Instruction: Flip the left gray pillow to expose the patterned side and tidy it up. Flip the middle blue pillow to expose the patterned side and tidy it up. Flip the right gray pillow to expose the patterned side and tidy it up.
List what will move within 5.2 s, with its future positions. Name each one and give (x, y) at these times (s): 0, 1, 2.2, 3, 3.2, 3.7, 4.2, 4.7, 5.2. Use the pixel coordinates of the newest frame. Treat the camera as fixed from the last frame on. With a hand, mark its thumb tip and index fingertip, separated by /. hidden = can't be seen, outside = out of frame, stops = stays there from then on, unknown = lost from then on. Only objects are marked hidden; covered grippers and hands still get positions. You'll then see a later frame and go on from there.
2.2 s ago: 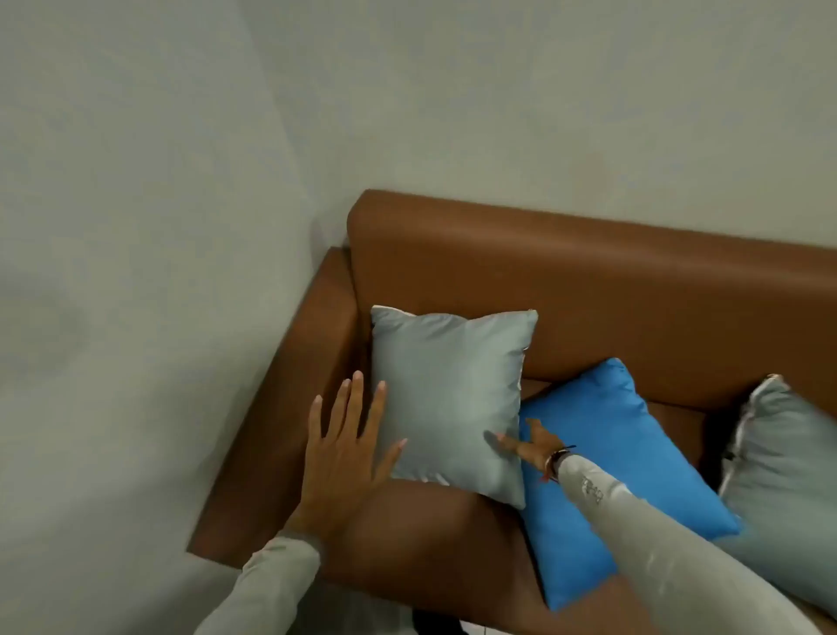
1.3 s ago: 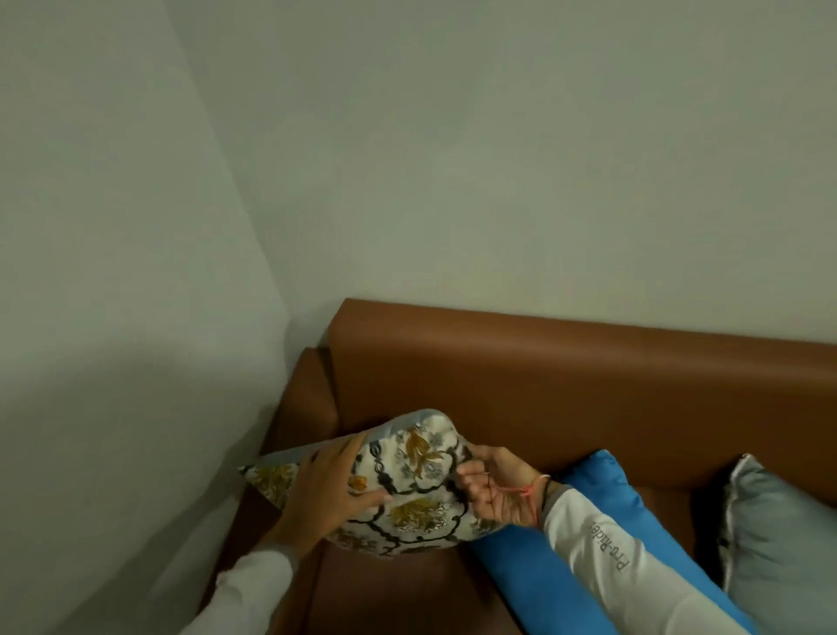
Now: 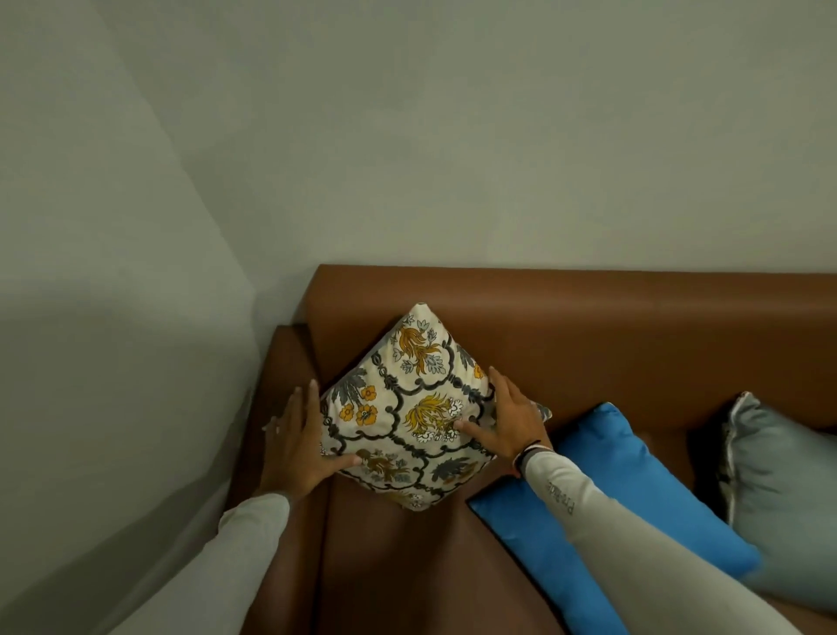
blue pillow with fan-patterned side: (608, 517) (596, 526) (665, 464) (647, 417) (660, 413) stops
gray pillow with cream floral side: (789, 504) (789, 504) (789, 504) (789, 504) (789, 504) (789, 504) (789, 504) outside outside
left hand: (367, 458)/(311, 381) outside/(554, 588) (703, 504)/(630, 410) (657, 428)/(620, 355) (664, 430)/(639, 354) outside/(804, 451) outside/(758, 502) outside outside
right hand: (453, 421)/(491, 368) (655, 593)/(647, 575) (767, 484)/(726, 413) (731, 416)/(713, 375) (739, 418)/(745, 368) outside outside outside outside

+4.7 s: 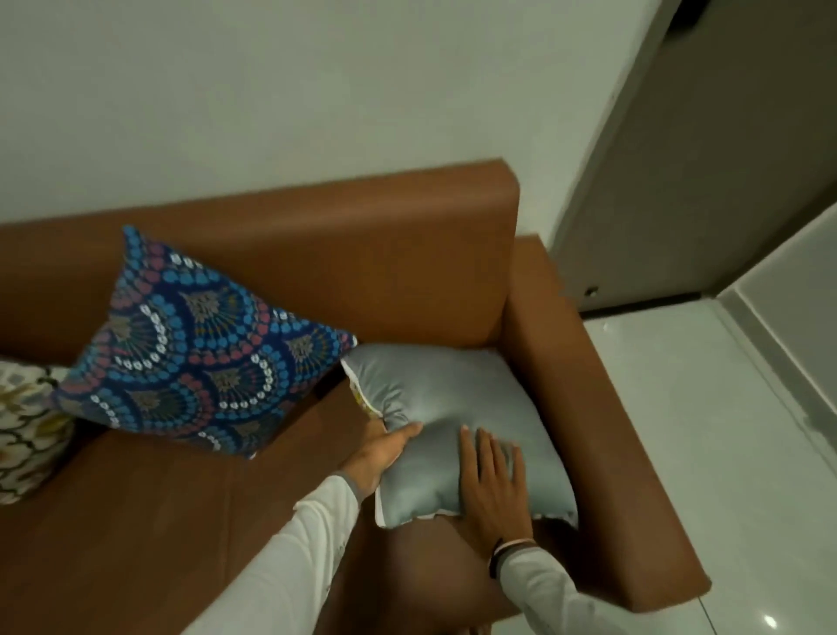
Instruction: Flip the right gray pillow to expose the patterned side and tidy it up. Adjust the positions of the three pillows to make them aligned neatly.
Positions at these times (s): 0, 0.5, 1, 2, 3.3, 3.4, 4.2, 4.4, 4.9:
blue pillow with fan-patterned side: (196, 354) (196, 354) (196, 354) (196, 354) (192, 405) (186, 386) (184, 356) (195, 361) (204, 354)
gray pillow with cream floral side: (458, 432) (485, 421) (489, 445) (450, 342) (479, 329) (476, 329) (493, 334) stops
left hand: (423, 426)/(414, 424) (410, 431)/(420, 379) (456, 432)/(411, 376) (430, 298)/(385, 268) (167, 457)/(207, 397) (187, 428)/(217, 369) (137, 395)/(73, 326) (152, 392)/(101, 312) (162, 370)/(116, 301)
right hand: (440, 513)/(473, 451) (524, 378)/(522, 365) (512, 430)/(528, 359) (478, 296)/(492, 265) (398, 337)/(389, 278) (402, 340)/(394, 282) (209, 358)/(247, 292) (220, 378)/(247, 311) (235, 353)/(255, 303)

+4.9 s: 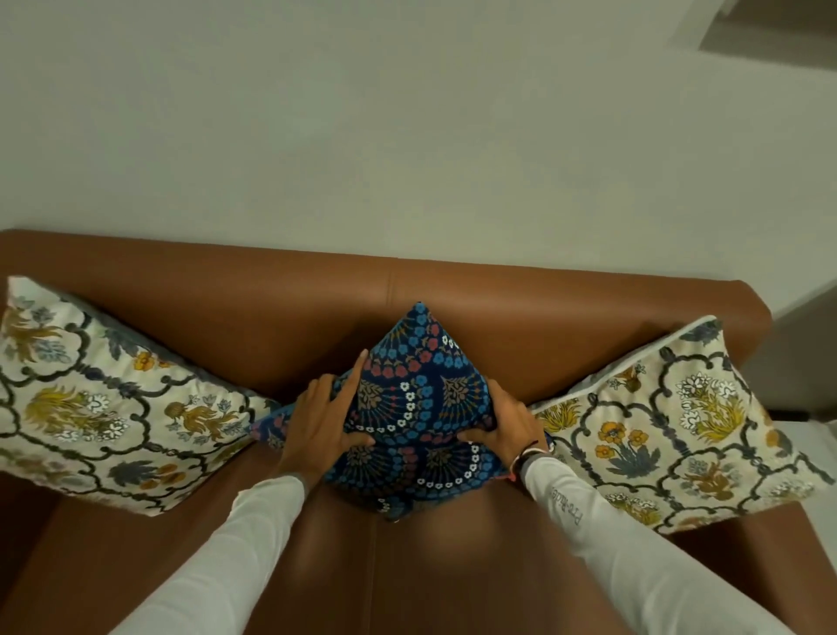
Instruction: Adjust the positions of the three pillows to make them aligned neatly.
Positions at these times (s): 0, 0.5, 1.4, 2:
gray pillow with cream floral side: (102, 406) (102, 406) (99, 414) (125, 408)
left hand: (385, 438)/(351, 353) (379, 444)/(344, 362) (55, 418)/outside (159, 394)/(126, 308)
right hand: (456, 434)/(477, 379) (458, 447)/(501, 379) (261, 423)/(267, 355) (305, 426)/(319, 372)

